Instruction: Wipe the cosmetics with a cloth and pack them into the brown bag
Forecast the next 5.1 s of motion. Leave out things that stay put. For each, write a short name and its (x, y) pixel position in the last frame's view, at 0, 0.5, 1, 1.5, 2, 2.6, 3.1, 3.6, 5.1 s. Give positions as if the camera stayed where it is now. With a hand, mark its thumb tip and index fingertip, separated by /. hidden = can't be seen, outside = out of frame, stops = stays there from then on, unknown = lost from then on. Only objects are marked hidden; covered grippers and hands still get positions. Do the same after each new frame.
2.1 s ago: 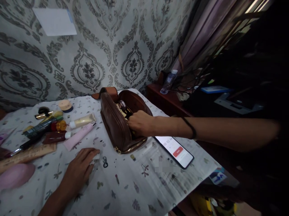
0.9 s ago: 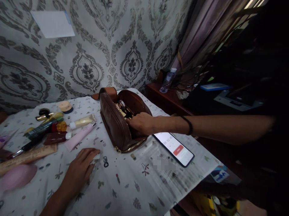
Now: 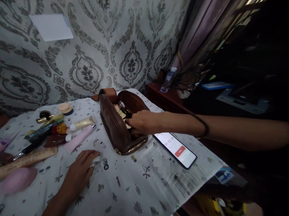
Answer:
glass foundation bottle with black cap: (5, 158) (5, 158) (5, 158) (5, 158) (5, 158) (5, 158) (5, 158) (4, 158) (77, 178)
white wiping cloth: (96, 160) (96, 160) (96, 159) (95, 158) (92, 157) (70, 152) (60, 149) hidden (33, 191)
left hand: (91, 162)/(100, 154) (91, 164)/(99, 154) (90, 162)/(100, 154) (89, 163)/(98, 155) (87, 162)/(95, 154) (66, 154)/(74, 144) (56, 152)/(64, 142) outside (28, 195)/(42, 183)
right hand: (134, 130)/(132, 125) (149, 126)/(149, 131) (135, 165)/(144, 167) (96, 169)/(105, 172) (71, 179)/(90, 179) (70, 169)/(82, 173) (67, 173)/(81, 176) (68, 170)/(82, 175) outside/(66, 188)

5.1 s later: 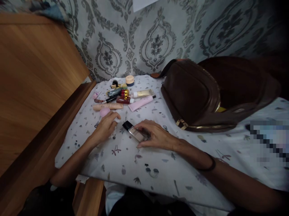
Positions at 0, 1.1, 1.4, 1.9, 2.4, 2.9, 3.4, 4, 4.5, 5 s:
glass foundation bottle with black cap: (134, 131) (136, 132) (137, 133) (136, 130) (134, 133) (134, 132) (138, 132) (139, 131) (147, 132) (149, 129)
white wiping cloth: (117, 121) (123, 125) (127, 127) (144, 137) (140, 142) (119, 128) (130, 132) (130, 134) (138, 131) (151, 146)
left hand: (115, 121)/(121, 119) (123, 123)/(125, 120) (129, 124)/(130, 123) (141, 140)/(145, 140) (135, 150)/(145, 150) (121, 125)/(120, 125) (133, 131)/(131, 130) (134, 131)/(133, 128) (143, 128)/(142, 125) (152, 148)/(157, 146)
right hand: (136, 146)/(134, 130) (139, 148)/(133, 115) (138, 148)/(134, 114) (137, 145)/(134, 114) (145, 131)/(134, 120) (133, 122)/(130, 122) (138, 118)/(135, 115) (138, 116)/(137, 123) (139, 115)/(143, 116) (144, 116)/(143, 121)

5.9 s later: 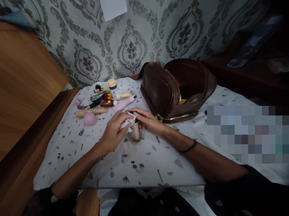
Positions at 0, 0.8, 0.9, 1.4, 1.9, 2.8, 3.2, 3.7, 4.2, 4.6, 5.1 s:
glass foundation bottle with black cap: (135, 128) (136, 129) (136, 129) (139, 127) (136, 129) (133, 134) (131, 134) (131, 134) (132, 135) (133, 133) (135, 118)
white wiping cloth: (129, 121) (121, 124) (118, 116) (137, 140) (123, 120) (117, 124) (117, 122) (117, 141) (118, 140) (120, 137) (131, 131)
left hand: (131, 123)/(135, 119) (124, 125)/(127, 121) (122, 117)/(124, 114) (138, 142)/(144, 141) (127, 121)/(128, 116) (117, 126)/(124, 121) (117, 118)/(121, 119) (121, 131)/(125, 117) (124, 129)/(125, 124) (120, 125)/(120, 122) (130, 135)/(137, 132)
right hand: (133, 114)/(126, 113) (132, 118)/(128, 111) (132, 119)/(128, 113) (132, 120)/(130, 113) (133, 120)/(128, 111) (129, 136)/(122, 125) (130, 141)/(122, 128) (131, 141)/(122, 126) (130, 141)/(120, 123) (129, 134)/(121, 119) (133, 114)/(133, 110)

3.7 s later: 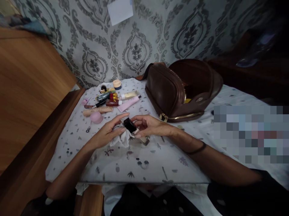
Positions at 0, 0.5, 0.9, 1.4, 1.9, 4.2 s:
glass foundation bottle with black cap: (136, 131) (137, 132) (138, 131) (140, 116) (146, 107) hidden
white wiping cloth: (122, 137) (123, 137) (125, 134) (136, 128) (136, 133) (158, 135)
left hand: (126, 128)/(130, 115) (129, 126)/(131, 122) (125, 123)/(125, 120) (135, 132)/(142, 129) (132, 124)/(135, 122) (154, 135)/(160, 133)
right hand: (136, 138)/(127, 124) (136, 138)/(126, 121) (134, 131)/(127, 117) (138, 112)/(138, 109) (152, 103)/(148, 97) (203, 83)/(193, 85)

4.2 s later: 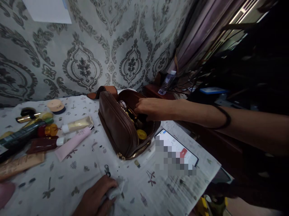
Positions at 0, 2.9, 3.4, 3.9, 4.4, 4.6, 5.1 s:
white wiping cloth: (115, 193) (117, 190) (94, 197) outside (17, 147) (13, 154) hidden
round pink case: (5, 193) (5, 193) (5, 193) (5, 193) (5, 193) (5, 193) (0, 208)
long beige tube: (22, 166) (22, 166) (22, 166) (22, 166) (22, 166) (22, 166) outside
black-handled makeup brush: (11, 151) (11, 151) (11, 151) hidden hidden hidden (15, 161)
dark green tube: (20, 137) (20, 137) (20, 137) (20, 137) (20, 137) (20, 137) (8, 151)
left hand: (110, 193)/(117, 188) (116, 196)/(120, 181) (96, 192)/(100, 180) outside (13, 147)/(27, 143) (2, 156)/(25, 148) outside/(11, 171)

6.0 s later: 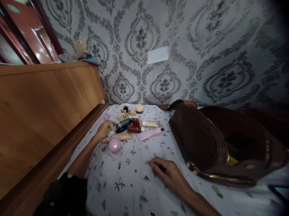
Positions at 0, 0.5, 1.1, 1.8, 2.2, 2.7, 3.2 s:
pink squeeze tube: (149, 134) (149, 134) (149, 134) (149, 134) (154, 133) (155, 139) (151, 142)
left hand: (109, 128)/(116, 124) (120, 127)/(124, 126) (136, 130)/(139, 131) (133, 141)/(135, 140) (148, 142)/(145, 135) (147, 146)/(144, 141) (142, 148)/(141, 144)
right hand: (150, 162)/(150, 169) (151, 163)/(150, 169) (152, 166)/(148, 169) (152, 168)/(148, 166) (152, 167)/(150, 168) (152, 165)/(150, 170) (152, 164)/(151, 171)

